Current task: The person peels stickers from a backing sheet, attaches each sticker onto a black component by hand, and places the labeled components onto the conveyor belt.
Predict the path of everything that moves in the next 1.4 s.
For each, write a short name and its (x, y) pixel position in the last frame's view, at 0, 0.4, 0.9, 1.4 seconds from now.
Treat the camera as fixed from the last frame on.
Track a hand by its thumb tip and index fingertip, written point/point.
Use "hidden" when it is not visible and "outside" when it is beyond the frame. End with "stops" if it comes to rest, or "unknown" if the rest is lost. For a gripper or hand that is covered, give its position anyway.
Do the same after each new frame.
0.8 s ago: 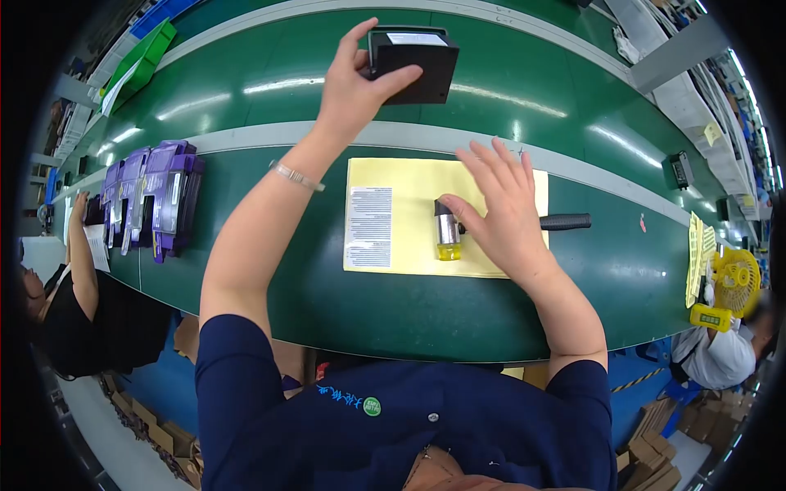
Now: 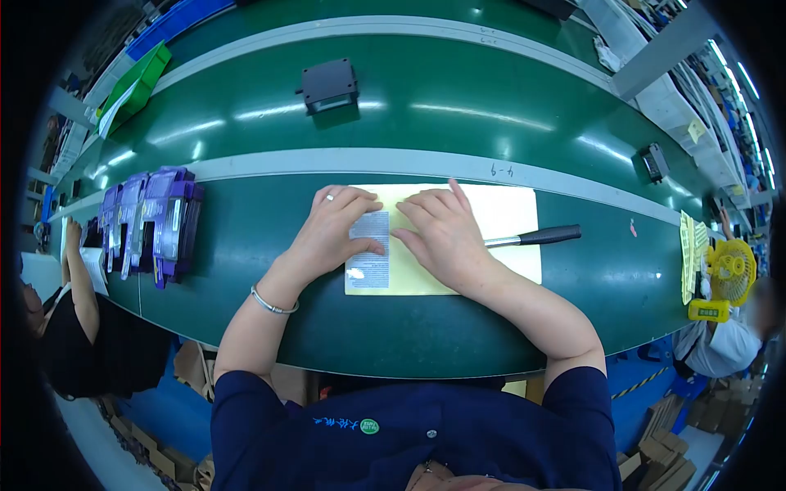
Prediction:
black box component: (652, 162) (652, 162) (639, 144) (621, 128)
small silver sticker: hidden hidden (656, 143) (646, 126)
right hand: (400, 231)/(403, 210) (404, 226)/(405, 220) (623, 139)/(651, 148) (611, 126)/(640, 138)

